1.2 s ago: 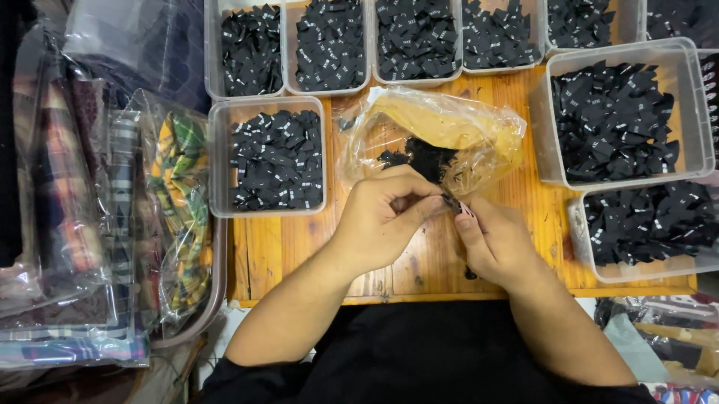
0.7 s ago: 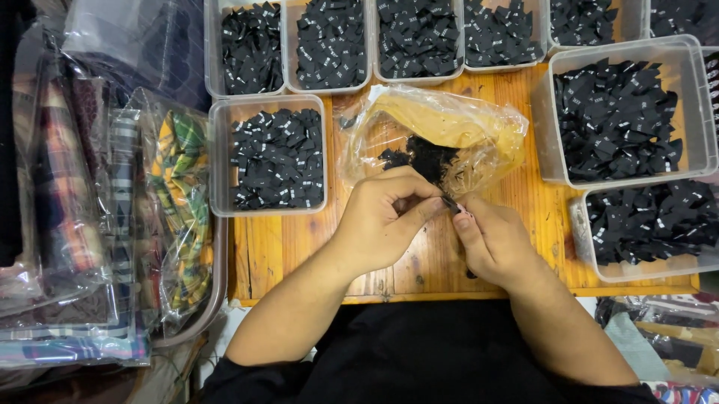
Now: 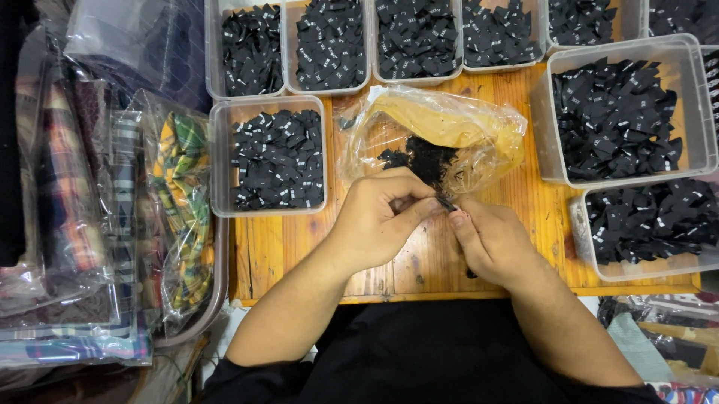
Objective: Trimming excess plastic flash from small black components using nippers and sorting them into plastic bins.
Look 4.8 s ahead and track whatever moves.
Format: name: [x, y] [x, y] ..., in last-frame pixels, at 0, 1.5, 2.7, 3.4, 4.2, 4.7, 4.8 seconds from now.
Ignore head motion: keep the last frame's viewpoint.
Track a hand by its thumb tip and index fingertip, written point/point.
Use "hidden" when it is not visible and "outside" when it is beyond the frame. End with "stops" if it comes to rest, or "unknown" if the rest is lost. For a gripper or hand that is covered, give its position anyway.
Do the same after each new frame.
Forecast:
pink-handled nippers: [457, 210] [462, 204] [459, 204] [456, 204] [529, 211] [520, 229] [516, 232]
small black tag piece: [444, 202] [441, 186] [449, 195] [444, 197] [416, 182] hidden hidden
left hand: [436, 201]/[441, 201] [431, 186]/[429, 164] [438, 194]/[418, 165] [434, 194]/[415, 173] [401, 187]/[398, 169] [292, 180]/[291, 164] [281, 179]/[279, 155]
right hand: [459, 213]/[458, 228] [466, 207]/[455, 219] [462, 200]/[450, 217] [458, 206]/[452, 218] [506, 210]/[507, 223] [509, 235]/[507, 231] [506, 241]/[519, 250]

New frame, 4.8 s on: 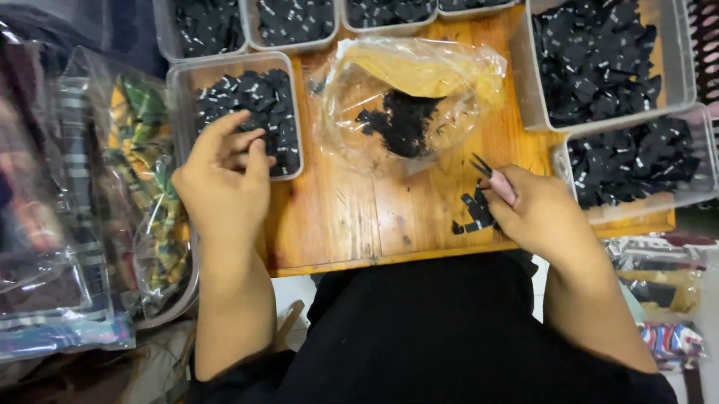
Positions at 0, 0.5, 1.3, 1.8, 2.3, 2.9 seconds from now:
pink-handled nippers: [500, 184] [479, 195] [491, 193] [535, 182] [525, 172] [509, 169]
small black tag piece: hidden hidden hidden [479, 195] [461, 177] [455, 174]
left hand: [251, 141]/[246, 114] [254, 136]/[248, 110] [393, 158]/[400, 148] [479, 207]/[488, 180] [460, 185]/[461, 171] [449, 177]/[456, 159]
right hand: [490, 194]/[503, 202] [472, 207]/[488, 211] [475, 203]/[488, 211] [485, 195]/[490, 193] [471, 188]/[472, 166] [461, 171]/[462, 164]

